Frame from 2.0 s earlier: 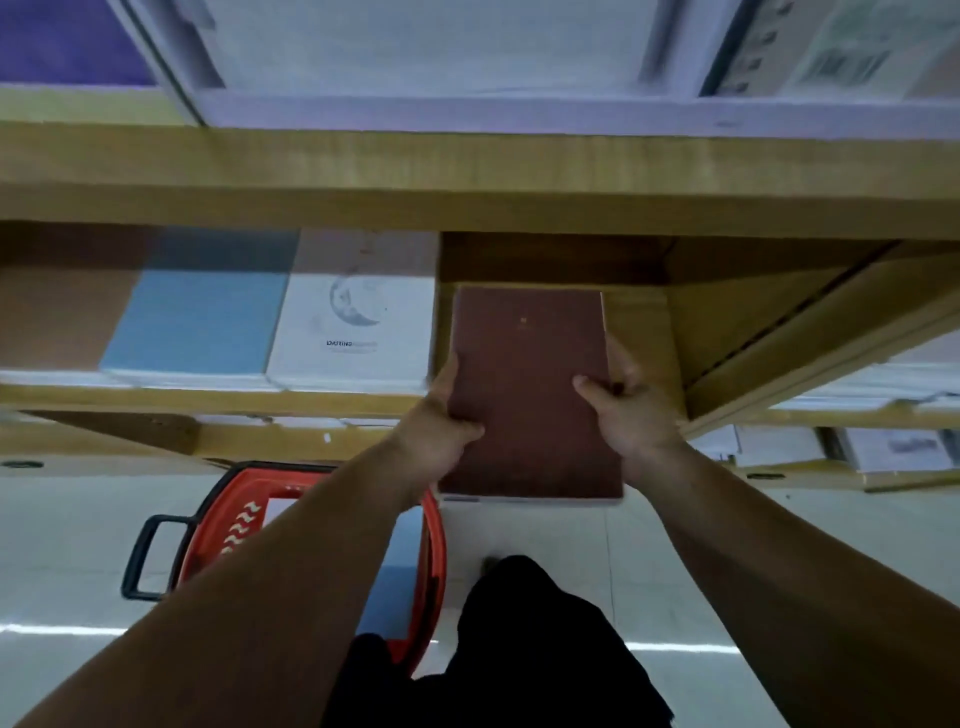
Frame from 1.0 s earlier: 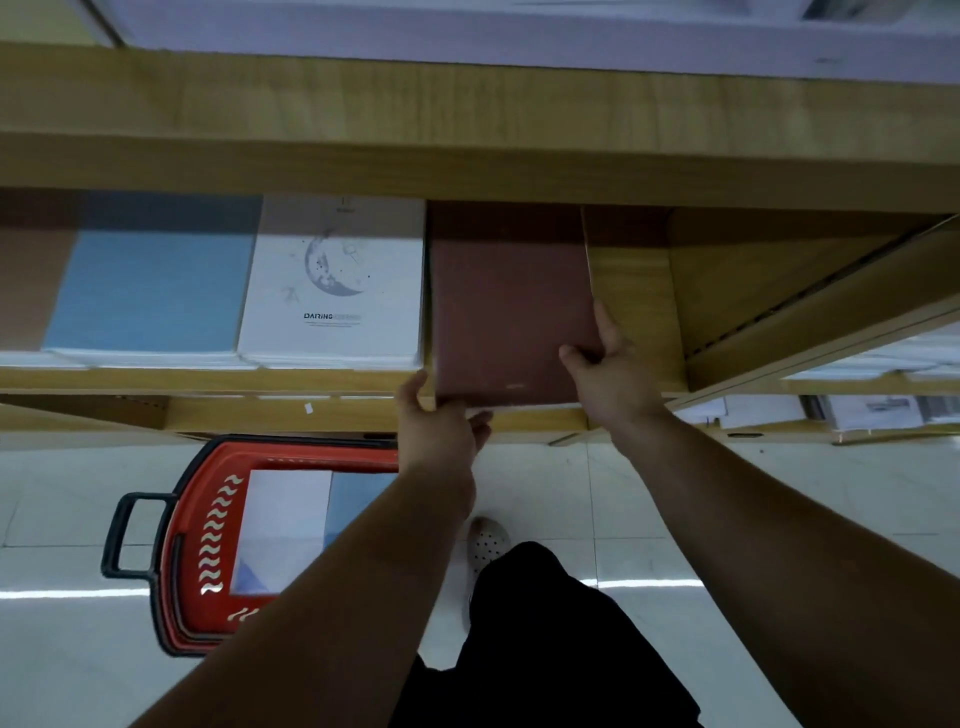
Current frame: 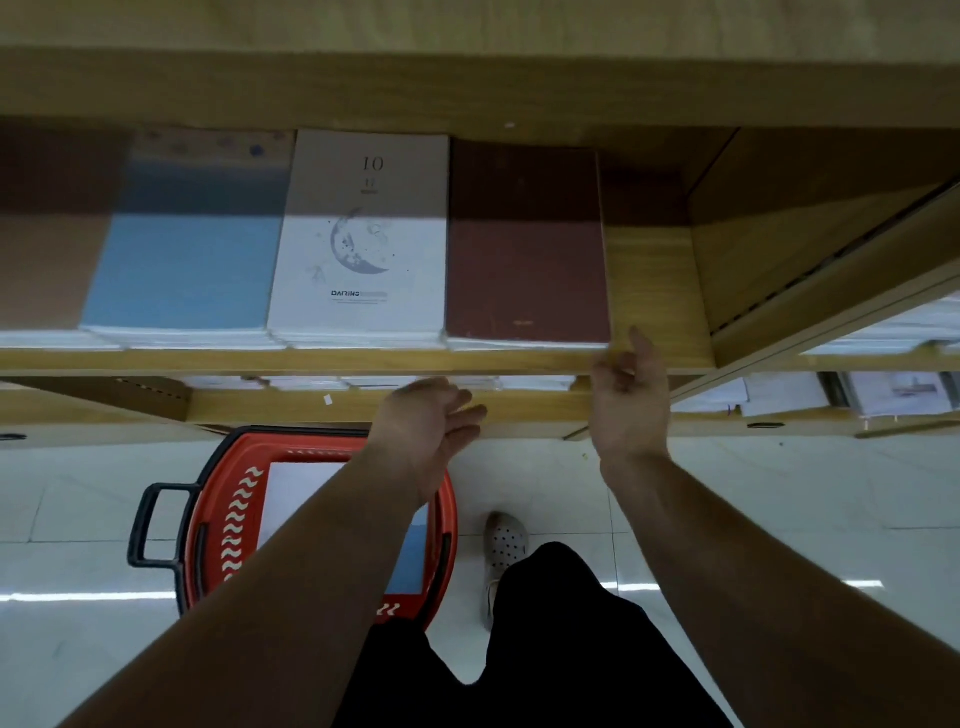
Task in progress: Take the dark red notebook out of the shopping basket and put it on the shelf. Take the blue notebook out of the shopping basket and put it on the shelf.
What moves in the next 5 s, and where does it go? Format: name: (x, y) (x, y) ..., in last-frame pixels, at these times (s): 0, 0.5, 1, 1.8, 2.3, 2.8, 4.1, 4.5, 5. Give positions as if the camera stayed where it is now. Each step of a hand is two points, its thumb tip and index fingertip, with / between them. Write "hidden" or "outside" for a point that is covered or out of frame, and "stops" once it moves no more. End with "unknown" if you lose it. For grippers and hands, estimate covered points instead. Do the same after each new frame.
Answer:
two-tone blue notebook stack: (410, 552) (410, 552) (401, 527) (395, 529) (327, 521) (327, 520) (203, 567) (12, 588) (16, 560)
left hand: (450, 395)/(456, 385) (272, 537)/(269, 516) (334, 540)/(332, 517) (323, 541)/(308, 502) (265, 537)/(255, 505) (279, 521)/(255, 492) (83, 603)/(7, 553) outside outside
right hand: (594, 357)/(628, 326) (362, 502)/(382, 479) (378, 527)/(402, 505) (374, 519)/(402, 502) (315, 534)/(340, 499) (313, 537)/(332, 500) (214, 534)/(216, 500) (11, 605)/(4, 528) outside

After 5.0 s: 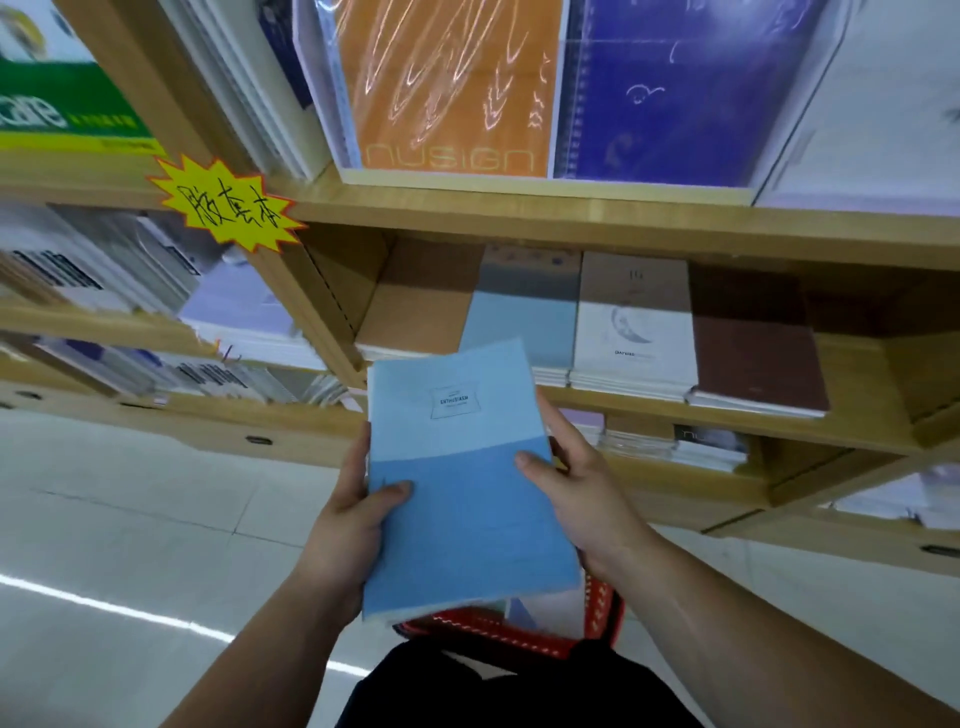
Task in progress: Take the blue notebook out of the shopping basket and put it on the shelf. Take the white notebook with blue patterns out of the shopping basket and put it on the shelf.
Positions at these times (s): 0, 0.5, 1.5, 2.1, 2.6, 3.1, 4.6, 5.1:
two-tone blue notebook stack: (462, 477) (380, 353) (397, 305) (397, 295) (401, 292) (400, 282) hidden hidden
white notebook with blue triangle: (549, 609) (549, 609) (549, 609) (549, 609) (549, 609) (549, 609) (549, 609) (545, 574)
left hand: (412, 488)/(393, 420) (348, 357)/(356, 317) (358, 364)/(348, 332) (365, 350)/(347, 321) (378, 337)/(364, 346) (381, 346)/(351, 329) (513, 568)/(504, 543) (525, 572)/(516, 545)
right hand: (518, 457)/(528, 392) (434, 357)/(456, 317) (443, 338)/(465, 309) (443, 327)/(464, 302) (445, 343)/(456, 334) (436, 334)/(467, 315) (545, 572)/(559, 559) (553, 567)/(587, 549)

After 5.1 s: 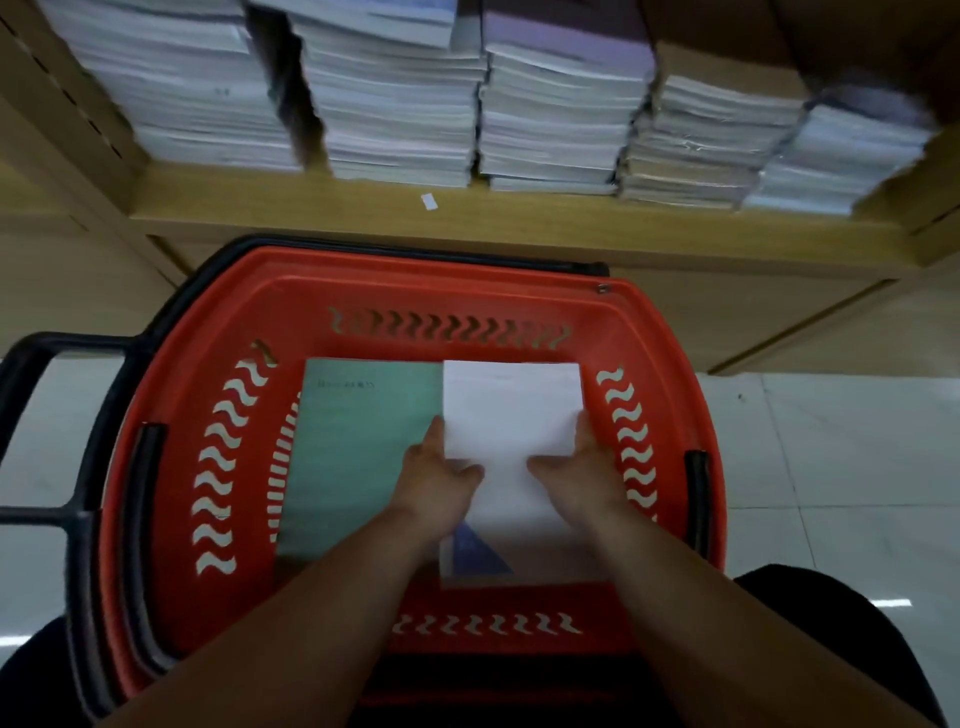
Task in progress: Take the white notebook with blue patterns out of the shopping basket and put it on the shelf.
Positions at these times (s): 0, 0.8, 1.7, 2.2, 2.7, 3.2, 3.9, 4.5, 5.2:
white notebook with blue triangle: (513, 468) (517, 454) (372, 461) (375, 457) (400, 446) (425, 358) hidden hidden hidden
left hand: (478, 471)/(451, 425) (473, 446)/(450, 367) (339, 445)/(284, 396) (333, 436)/(294, 386) (358, 447)/(322, 353) (327, 372)/(159, 105) unknown
right hand: (531, 451)/(588, 408) (520, 425)/(569, 393) (418, 473)/(446, 398) (422, 446)/(446, 392) (439, 432)/(454, 382) (525, 327)/(559, 208) unknown

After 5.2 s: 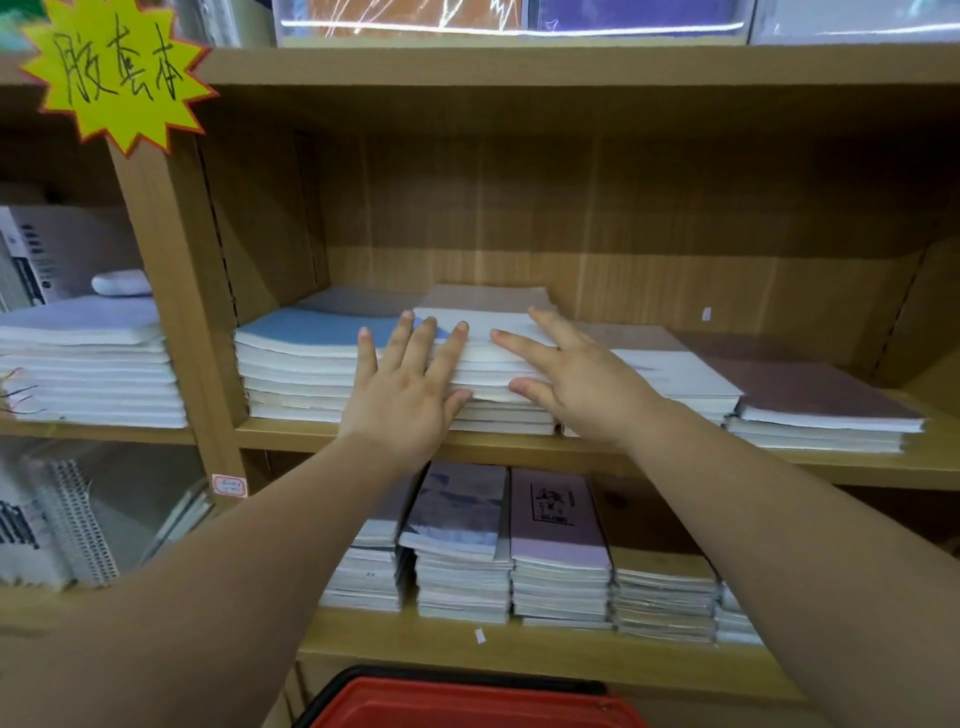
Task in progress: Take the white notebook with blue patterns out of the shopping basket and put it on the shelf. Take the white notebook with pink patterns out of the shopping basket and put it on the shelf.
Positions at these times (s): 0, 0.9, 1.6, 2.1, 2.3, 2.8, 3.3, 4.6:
white notebook with blue triangle: (483, 317) (504, 324) (675, 357) (645, 350) (633, 351) (644, 345) (642, 348) hidden
left hand: (466, 379)/(457, 315) (475, 363)/(464, 321) (622, 390)/(612, 348) (593, 381)/(580, 348) (578, 387)/(575, 324) (554, 383)/(534, 334) (553, 375)/(533, 321) outside
right hand: (510, 378)/(494, 328) (523, 365)/(552, 325) (725, 408)/(724, 373) (702, 397)/(674, 363) (675, 397)/(658, 361) (597, 378)/(600, 342) (589, 381)/(607, 327) outside

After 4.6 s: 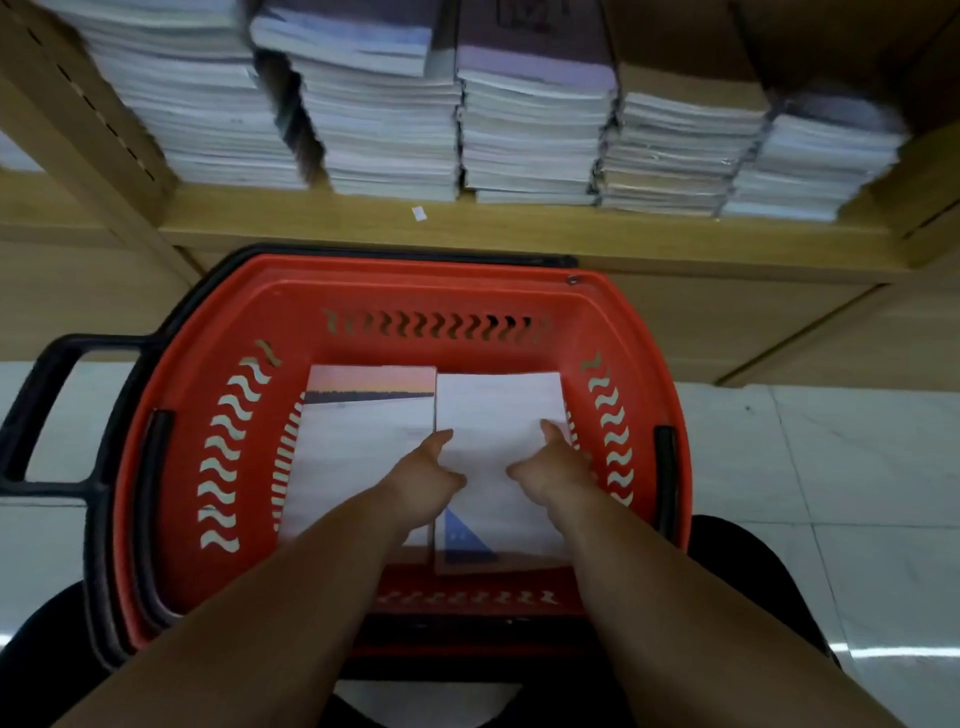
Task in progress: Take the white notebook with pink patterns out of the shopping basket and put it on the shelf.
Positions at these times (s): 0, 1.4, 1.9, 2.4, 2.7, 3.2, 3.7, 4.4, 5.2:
white notebook with blue triangle: (501, 468) (516, 481) (515, 482) (512, 477) (508, 475) (508, 472) (510, 472) (402, 446) (391, 448)
left hand: (459, 479)/(446, 433) (484, 468)/(459, 424) (487, 474)/(455, 421) (499, 475)/(455, 416) (496, 457)/(438, 421) (507, 471)/(468, 427) (503, 464)/(454, 418) (351, 447)/(353, 373) (347, 438)/(321, 387)
right hand: (508, 461)/(547, 415) (518, 472)/(559, 435) (523, 474)/(561, 432) (529, 475)/(583, 439) (525, 458)/(555, 443) (526, 459)/(545, 448) (522, 453)/(551, 446) (419, 435)/(473, 396) (430, 442)/(469, 395)

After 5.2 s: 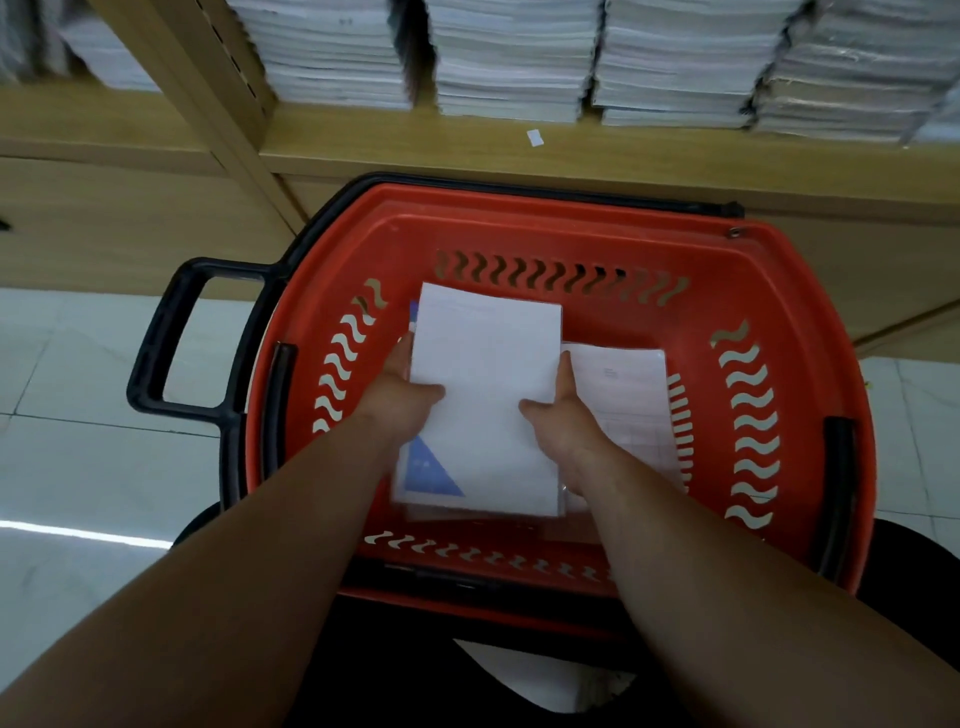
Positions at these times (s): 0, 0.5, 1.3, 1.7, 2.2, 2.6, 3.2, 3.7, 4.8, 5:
white notebook with blue triangle: (483, 399) (528, 368) (505, 359) (609, 285) hidden hidden hidden hidden hidden hidden
left hand: (442, 386)/(415, 331) (473, 383)/(426, 267) (470, 298)/(430, 257) (543, 99)/(505, 93) unknown
right hand: (526, 396)/(567, 349) (577, 360)/(622, 290) (541, 268)/(583, 217) (695, 229)/(882, 9) unknown

